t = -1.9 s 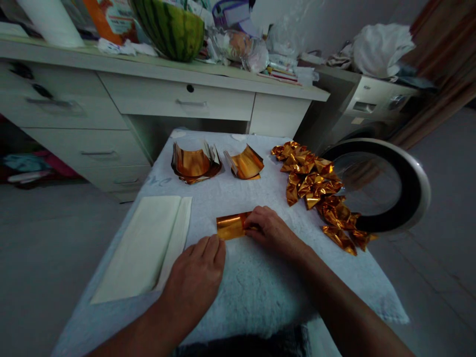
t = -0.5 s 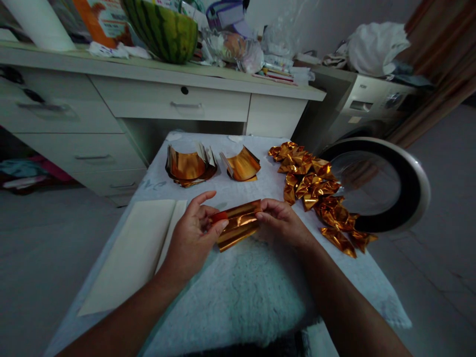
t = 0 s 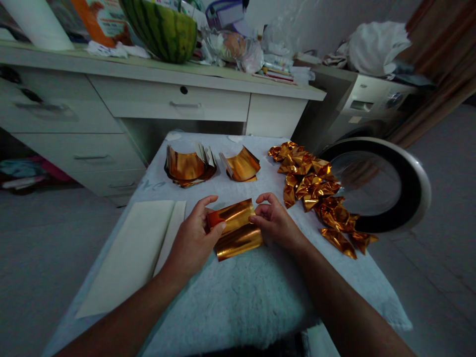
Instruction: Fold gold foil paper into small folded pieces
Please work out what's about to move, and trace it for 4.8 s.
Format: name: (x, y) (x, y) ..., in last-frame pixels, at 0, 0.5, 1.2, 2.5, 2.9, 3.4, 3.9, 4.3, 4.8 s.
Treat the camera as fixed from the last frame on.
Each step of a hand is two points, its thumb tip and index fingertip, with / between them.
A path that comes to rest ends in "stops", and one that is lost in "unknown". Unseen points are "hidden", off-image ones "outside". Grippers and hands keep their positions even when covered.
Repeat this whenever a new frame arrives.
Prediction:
gold foil sheet with white backing: (235, 229) (238, 217) (226, 200) (235, 226) (236, 229) (240, 227) (239, 229) (237, 221) (234, 221)
left hand: (224, 222)/(218, 198) (221, 222)/(220, 205) (235, 221)/(234, 215) (219, 222)/(220, 214) (217, 227)/(223, 221) (224, 234)/(240, 230) (223, 238)/(243, 229) (225, 236)/(240, 227) (230, 237)/(230, 231)
right hand: (249, 218)/(256, 205) (251, 211)/(258, 212) (234, 230)/(228, 218) (251, 217)/(251, 217) (249, 215)/(246, 219) (264, 227)/(244, 219) (256, 239)/(243, 231) (249, 232)/(245, 236) (245, 223)/(244, 227)

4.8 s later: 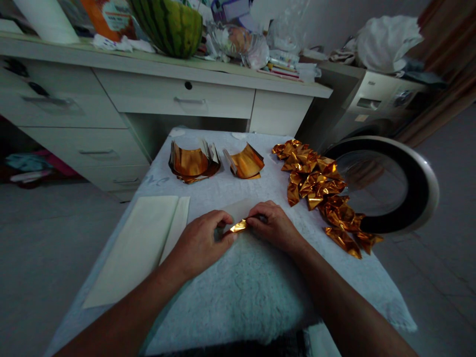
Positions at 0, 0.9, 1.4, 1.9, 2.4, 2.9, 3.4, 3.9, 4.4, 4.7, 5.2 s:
gold foil sheet with white backing: (238, 218) (236, 219) (237, 217) (237, 217) (239, 212) (241, 206) stops
left hand: (234, 233)/(234, 227) (224, 227)/(228, 219) (223, 226)/(221, 210) (224, 225)/(220, 203) (227, 218)/(221, 195) (228, 214)/(226, 215) (227, 213)/(228, 213) (229, 218)/(227, 212) (226, 216)/(225, 213) (222, 211)/(222, 211) (222, 212)/(222, 212)
right hand: (249, 221)/(248, 224) (249, 219)/(250, 220) (248, 217)/(253, 205) (252, 217)/(255, 214) (253, 212)/(252, 210) (252, 210)/(251, 203) (253, 208)/(250, 204) (252, 208)/(249, 205) (252, 210)/(250, 203) (254, 218)/(259, 193) (252, 211)/(249, 203)

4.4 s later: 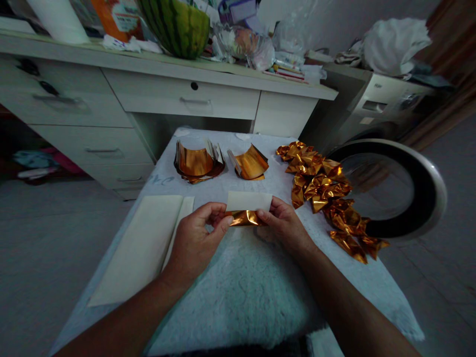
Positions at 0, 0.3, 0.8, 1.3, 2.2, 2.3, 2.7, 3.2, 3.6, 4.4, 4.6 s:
gold foil sheet with white backing: (246, 208) (244, 206) (245, 206) (246, 207) (246, 211) (247, 211) (250, 215) (252, 217) (253, 219) (248, 212) (247, 211)
left hand: (231, 217)/(230, 214) (227, 212)/(227, 212) (227, 213)/(227, 213) (230, 212)/(230, 217) (230, 218)/(231, 216) (229, 220)/(230, 218) (231, 224)/(234, 227) (233, 227)/(239, 229) (235, 230)/(240, 232) (228, 220)/(228, 222) (228, 217)/(227, 219)
right hand: (257, 211)/(255, 204) (260, 220)/(264, 194) (257, 212)/(254, 204) (256, 213)/(252, 206) (254, 215)/(252, 210) (255, 216)/(252, 211) (255, 215)/(259, 215) (254, 216)/(257, 216) (255, 216)/(257, 215) (253, 217)/(252, 209) (254, 217)/(253, 208)

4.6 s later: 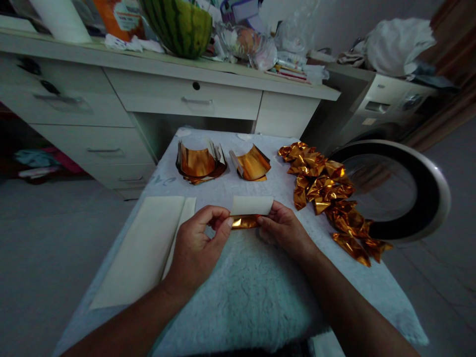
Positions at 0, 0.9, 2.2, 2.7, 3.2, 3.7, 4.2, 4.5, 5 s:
gold foil sheet with white backing: (249, 212) (245, 219) (237, 218) stops
left hand: (231, 219)/(229, 221) (229, 226)/(233, 224) (230, 244)/(241, 229) (234, 243)/(246, 230) stops
right hand: (256, 219)/(256, 209) (258, 219)/(261, 203) (250, 226)/(246, 224) stops

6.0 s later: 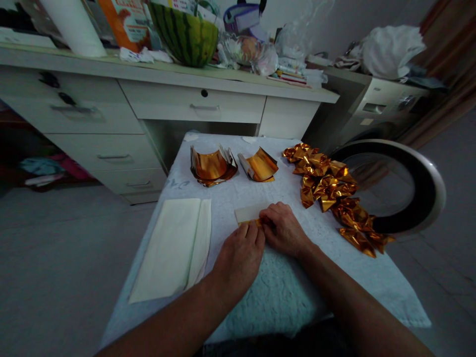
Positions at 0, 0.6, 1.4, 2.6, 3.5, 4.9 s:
gold foil sheet with white backing: (249, 217) (249, 217) (250, 218) (251, 218) (257, 220) (264, 208)
left hand: (253, 241)/(260, 231) (253, 241)/(260, 232) (254, 245)/(260, 230) (251, 243)/(257, 230) (244, 224)/(247, 202) (251, 218)/(252, 222)
right hand: (266, 227)/(260, 224) (266, 227)/(260, 224) (265, 227)/(259, 223) (263, 229)/(258, 227) (270, 218)/(272, 219) (276, 207)/(274, 205)

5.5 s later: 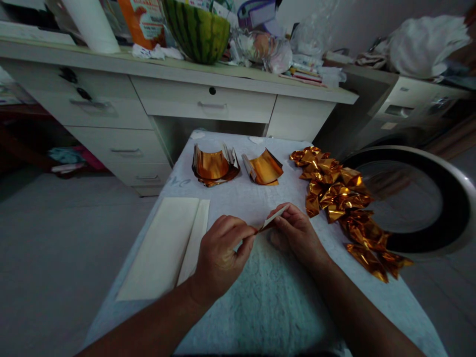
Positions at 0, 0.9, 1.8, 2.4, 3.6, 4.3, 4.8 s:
gold foil sheet with white backing: (271, 219) (271, 218) (256, 220) (253, 221) (250, 220) stops
left hand: (252, 232)/(257, 236) (254, 236)/(257, 239) (238, 228)/(237, 232) (234, 228)/(238, 210) (241, 242)/(250, 235) (234, 256)/(246, 238) (237, 255)/(247, 236)
right hand: (274, 216)/(274, 216) (270, 216)/(270, 218) (271, 218)/(274, 204) (269, 220)/(273, 203) (260, 233)/(254, 235) (256, 234)/(249, 231) (253, 234)/(248, 230)

